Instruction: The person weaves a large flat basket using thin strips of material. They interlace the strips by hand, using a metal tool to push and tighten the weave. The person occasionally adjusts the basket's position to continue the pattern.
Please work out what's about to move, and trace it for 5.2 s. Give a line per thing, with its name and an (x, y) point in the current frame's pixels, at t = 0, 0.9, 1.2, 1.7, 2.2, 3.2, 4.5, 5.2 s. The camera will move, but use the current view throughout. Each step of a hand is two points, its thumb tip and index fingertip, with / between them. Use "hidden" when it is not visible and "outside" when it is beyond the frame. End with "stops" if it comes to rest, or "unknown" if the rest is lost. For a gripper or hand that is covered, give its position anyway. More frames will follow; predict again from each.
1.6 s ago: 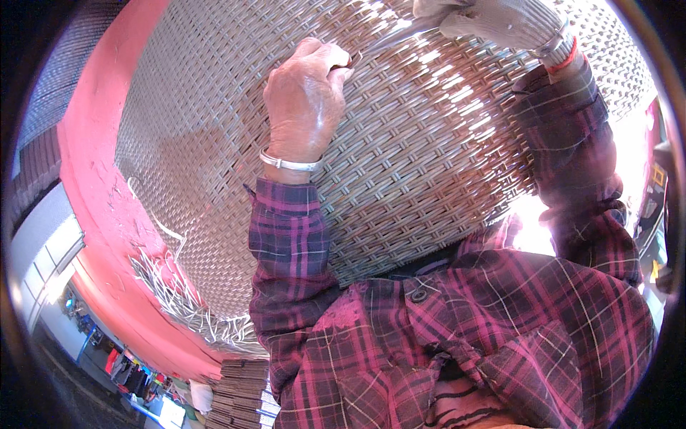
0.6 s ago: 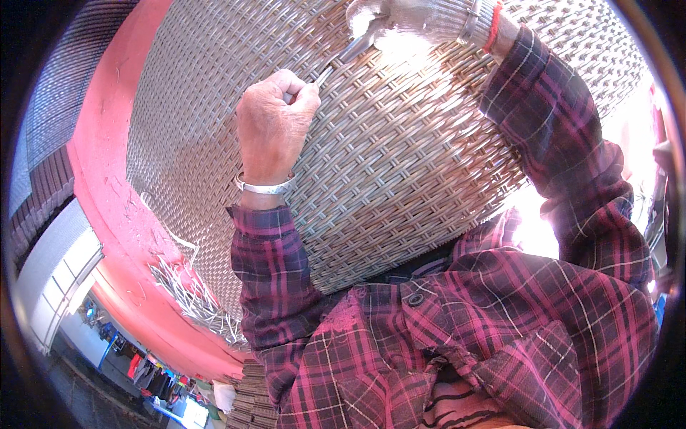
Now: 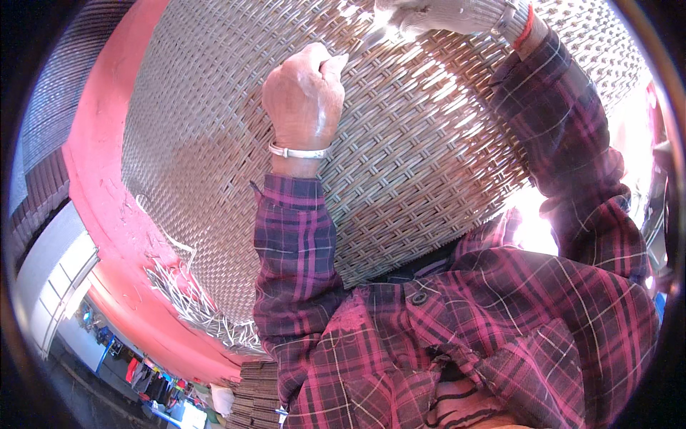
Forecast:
metal weaving tool with orange loop: (372, 40) outside (428, 10) (404, 17) (406, 13) (442, 3) outside outside
thin rattan strip: (345, 61) (388, 31) (338, 47) (355, 48) (357, 44) (394, 33) (176, 234) (168, 257)
left hand: (340, 57)/(324, 66) (391, 16)/(392, 11) (349, 46)/(343, 55) (360, 44)/(348, 53) (357, 45)/(356, 43) (407, 33)/(397, 19) (334, 64)/(336, 63) (361, 99)/(358, 94)
right hand: (413, 25)/(409, 25) (480, 3)/outside outside (435, 10)/(437, 8) (431, 16)/(412, 4) (464, 3)/outside (400, 16)/(395, 16) outside

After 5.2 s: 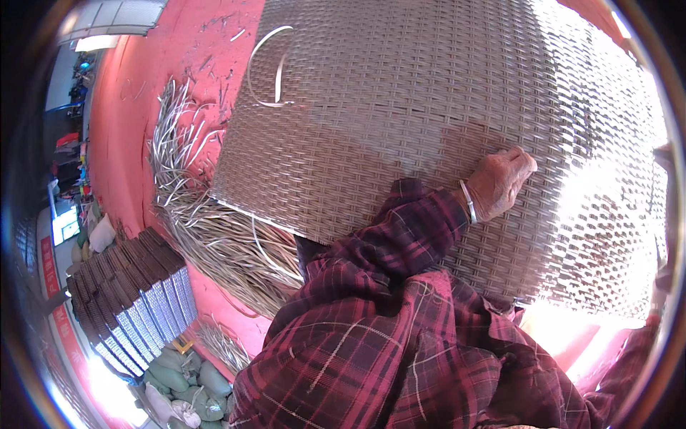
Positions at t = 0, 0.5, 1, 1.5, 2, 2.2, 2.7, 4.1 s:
metal weaving tool with orange loop: (622, 167) (633, 181) (604, 177) (651, 234) (627, 176) (585, 142) (619, 150) (620, 153)
thin rattan strip: (279, 77) (291, 80) (277, 80) (283, 84) (271, 103) (280, 99) (292, 101) (293, 101)
left hand: (527, 173)/(531, 170) (525, 169)/(528, 167) (524, 167)/(530, 167) (533, 174)/(538, 172) (530, 170)/(534, 167) (466, 138)/(468, 133) (273, 111)/(282, 96) (276, 96)/(277, 94)
right hand: (636, 218)/(636, 211) (636, 196)/(636, 176) (603, 182)/(601, 176) (648, 241)/(647, 241) (637, 189)/(636, 176) (600, 153)/(599, 136) (609, 162)/(606, 167) (610, 166)/(606, 175)

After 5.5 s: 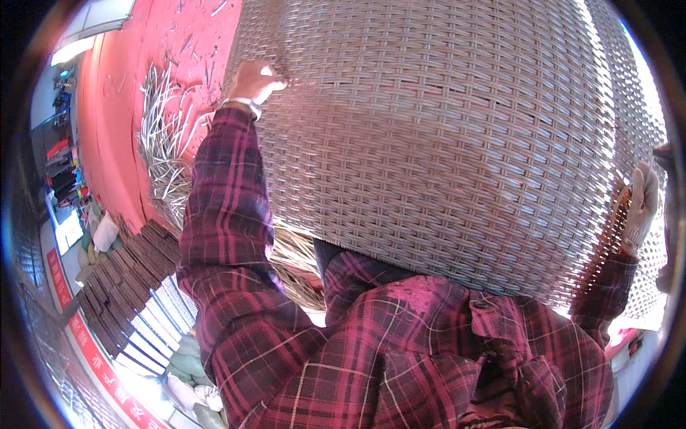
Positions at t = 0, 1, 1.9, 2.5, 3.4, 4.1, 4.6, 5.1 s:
metal weaving tool with orange loop: hidden hidden (643, 137) (314, 47) (282, 26) (328, 41) (376, 62) (468, 93)
left hand: (285, 82)/(272, 84) (503, 207)/(530, 207) (538, 184)/(546, 153) (316, 82)/(305, 54) (266, 52)/(279, 32) outside (335, 93)/(361, 63) (416, 115)/(439, 89)
right hand: (638, 169)/(635, 166) (637, 195)/(642, 191) (607, 145)/(582, 112) (466, 153)/(475, 104) (467, 151)/(469, 120) (466, 151)/(466, 123) (480, 132)/(487, 103) (579, 96)/(587, 77)

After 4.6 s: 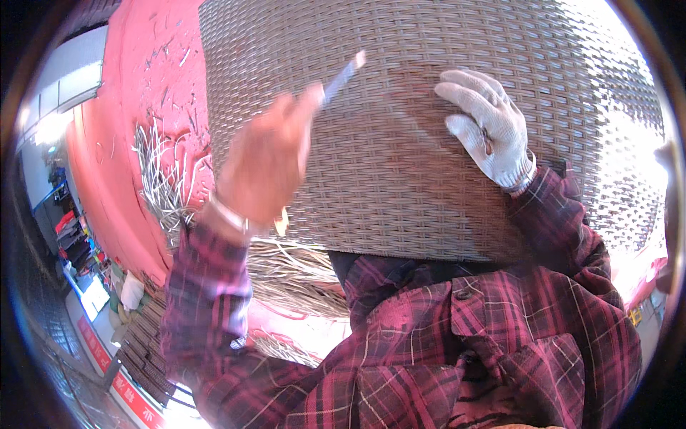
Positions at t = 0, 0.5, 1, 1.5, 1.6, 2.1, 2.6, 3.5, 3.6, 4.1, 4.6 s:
large woven rattan panel: (429, 97) (429, 97) (429, 97) (429, 97) (429, 97) (429, 97) (429, 97) (474, 94) (474, 88) (494, 94) (500, 92)
metal weaving tool with orange loop: (336, 84) (426, 87) (279, 76) (251, 148) (242, 156) (240, 179) (239, 200) (245, 225) (243, 225) (226, 199) (208, 183)
left hand: (308, 123)/(322, 89) (383, 124)/(398, 92) (270, 122)/(274, 94) (245, 186)/(243, 148) (230, 187)/(232, 154) (217, 128)/(213, 102) (251, 217)/(238, 204) (261, 213)/(271, 211) (261, 212)/(270, 209) (239, 186)/(249, 185) (214, 167)/(224, 171)
right hand: (449, 118)/(448, 90) (536, 53)/(539, 30) (527, 52)/(521, 32) (526, 55)/(517, 34) (527, 56)/(517, 35) (530, 57)/(520, 37) (503, 57)/(498, 39) (653, 225)/(654, 224) (657, 238)/(652, 228) (652, 248)/(648, 229) (639, 245)/(636, 229)

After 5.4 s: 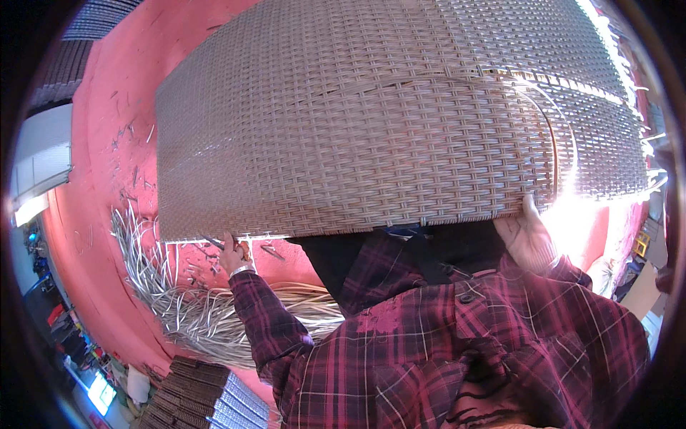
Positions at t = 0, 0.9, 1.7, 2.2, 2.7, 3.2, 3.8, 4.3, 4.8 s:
large woven rattan panel: (402, 113) (352, 101) stops
metal weaving tool with orange loop: (218, 245) (360, 70) (293, 15) (420, 11) (216, 167) (155, 221) (323, 111) (413, 99) (402, 129)
thin rattan strip: (541, 91) (444, 67) (330, 71) (424, 15) (303, 119) (197, 140) (283, 131) (260, 112) (288, 156)
left hand: (223, 233)/(233, 246) (365, 88)/(361, 71) (318, 24)/(312, 28) (436, 29)/(434, 35) (238, 176)/(239, 183) (180, 223)/(166, 207) (345, 132)/(348, 127) (397, 149)/(390, 140) (394, 159)/(387, 159)
right hand: (528, 194)/(512, 187) (473, 68)/(470, 68) (515, 82)/(502, 84) (510, 42)/(491, 51) outside (395, 3)/(387, 13) (364, 170)/(359, 169) (393, 113)/(381, 113) (410, 147)/(386, 128)

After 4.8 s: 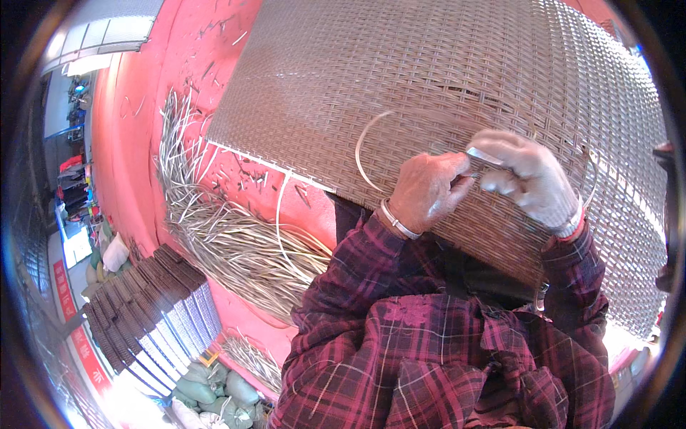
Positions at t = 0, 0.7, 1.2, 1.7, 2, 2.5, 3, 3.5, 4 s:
metal weaving tool with orange loop: (490, 159) (500, 171) (520, 128) (578, 110) (517, 100) (489, 101) (467, 99) (467, 98) (474, 99)
thin rattan strip: (370, 123) (368, 115) (405, 109) (406, 90) (368, 80) (364, 80) (392, 158) (382, 166) (411, 153)
left hand: (466, 179)/(459, 176) (473, 190)/(481, 186) (483, 170)/(492, 163) (514, 119)/(517, 116) (454, 108)/(453, 107) (451, 95)/(446, 94) (433, 85)/(441, 85) (433, 84)/(434, 81) (441, 78)/(439, 74)
right hand: (488, 179)/(477, 149) (502, 186)/(504, 178) (531, 169)/(526, 148) (586, 147)/(574, 116) (547, 132)/(532, 103) (522, 112)/(514, 107) (482, 107)/(475, 100) (480, 107)/(473, 96) (483, 108)/(473, 85)

